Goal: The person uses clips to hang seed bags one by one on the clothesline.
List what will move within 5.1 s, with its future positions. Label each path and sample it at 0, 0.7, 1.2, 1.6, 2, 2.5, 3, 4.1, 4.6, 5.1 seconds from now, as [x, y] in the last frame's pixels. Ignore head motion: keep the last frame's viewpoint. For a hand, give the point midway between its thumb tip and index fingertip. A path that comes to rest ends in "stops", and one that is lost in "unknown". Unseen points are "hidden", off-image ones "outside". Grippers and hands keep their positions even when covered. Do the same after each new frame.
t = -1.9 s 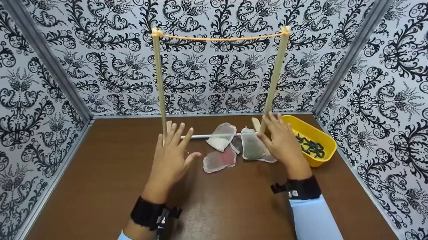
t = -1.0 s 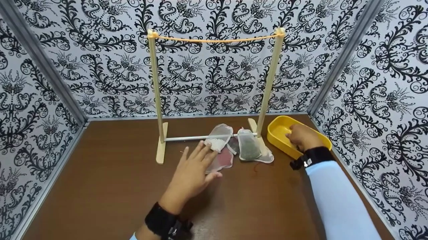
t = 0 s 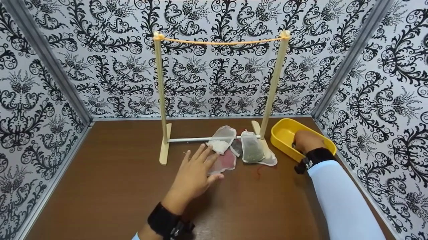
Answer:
dark green clip: hidden hidden [293, 122] [270, 120] [256, 117] [241, 124] [207, 143] [207, 149] [209, 148] [199, 146]
right hand: [301, 149] [296, 146] [291, 125] [275, 121] [263, 120] [244, 126] [210, 144] [210, 146] [213, 145] [217, 165]

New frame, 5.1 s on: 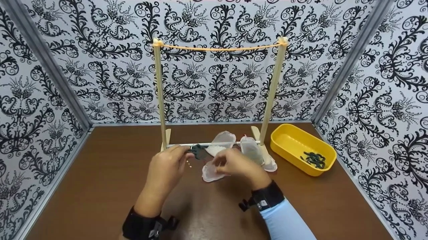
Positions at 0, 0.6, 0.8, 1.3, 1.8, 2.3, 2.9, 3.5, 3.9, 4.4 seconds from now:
mesh bag of red seeds: [212, 172] [211, 170] [209, 164] [209, 123] [206, 85] [198, 76] [198, 74] [199, 79] [198, 85] [190, 90]
dark green clip: [198, 151] [190, 150] [189, 150] [188, 147] [177, 105] [171, 40] [184, 46] [186, 54] [188, 66] [188, 66]
left hand: [193, 154] [186, 153] [185, 152] [184, 148] [170, 105] [166, 37] [178, 42] [185, 48] [176, 81] [178, 142]
right hand: [216, 171] [218, 178] [216, 168] [213, 121] [211, 81] [204, 69] [202, 64] [199, 68] [198, 76] [205, 85]

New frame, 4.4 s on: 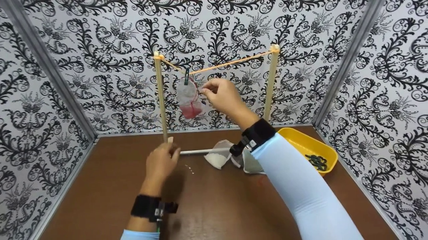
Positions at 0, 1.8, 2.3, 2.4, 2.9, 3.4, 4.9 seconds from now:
dark green clip: hidden hidden hidden [308, 147] [272, 134] [241, 145] [213, 163]
left hand: [180, 149] [168, 173] [168, 173] [168, 173] [168, 173] [168, 173] [211, 166]
right hand: [203, 93] [316, 159] [316, 154] [313, 151] [273, 136] [240, 144] [215, 163]

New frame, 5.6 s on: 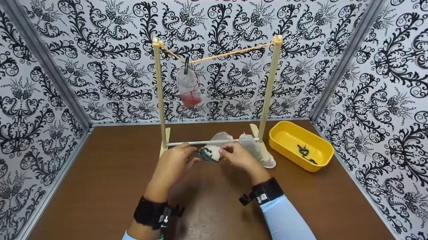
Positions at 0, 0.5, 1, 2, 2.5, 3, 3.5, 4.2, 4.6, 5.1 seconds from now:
mesh bag of white seeds: [217, 146] [217, 146] [213, 145] [212, 140] [220, 109] [219, 86] [211, 81] [210, 84] [209, 83] [208, 88]
dark green clip: [204, 154] [200, 153] [198, 152] [198, 151] [197, 152] [193, 127] [190, 57] [199, 58] [201, 60] [203, 71]
left hand: [199, 157] [194, 157] [193, 156] [192, 155] [192, 155] [187, 129] [180, 57] [186, 54] [192, 62] [199, 71]
right hand: [221, 154] [224, 151] [224, 144] [220, 136] [226, 102] [222, 79] [216, 73] [214, 73] [214, 73] [214, 77]

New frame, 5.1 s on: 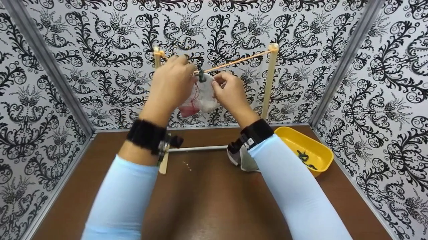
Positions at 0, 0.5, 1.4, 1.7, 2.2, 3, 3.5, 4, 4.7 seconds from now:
dark green clip: hidden hidden hidden hidden hidden [297, 150] [274, 131] [245, 135] [210, 153]
left hand: [198, 78] [186, 121] [165, 169] [165, 169] [165, 169] [166, 167] [164, 167] [177, 160] [207, 155]
right hand: [212, 84] [213, 92] [246, 107] [275, 116] [302, 157] [301, 155] [275, 135] [244, 138] [214, 156]

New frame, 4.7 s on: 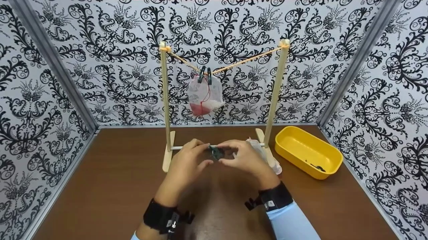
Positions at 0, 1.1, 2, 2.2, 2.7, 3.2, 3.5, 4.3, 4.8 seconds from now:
mesh bag of green seeds: [256, 148] [256, 148] [254, 157] [255, 157] [255, 156] [251, 140] [246, 122] [230, 93] [231, 92]
dark green clip: [216, 153] [209, 157] [202, 157] [202, 156] [202, 157] [202, 156] [195, 145] [215, 61] [220, 69]
left hand: [212, 155] [206, 156] [197, 155] [197, 155] [197, 155] [197, 154] [189, 143] [208, 60] [215, 61]
right hand: [219, 156] [238, 145] [261, 146] [260, 146] [261, 146] [255, 130] [248, 111] [232, 81] [230, 77]

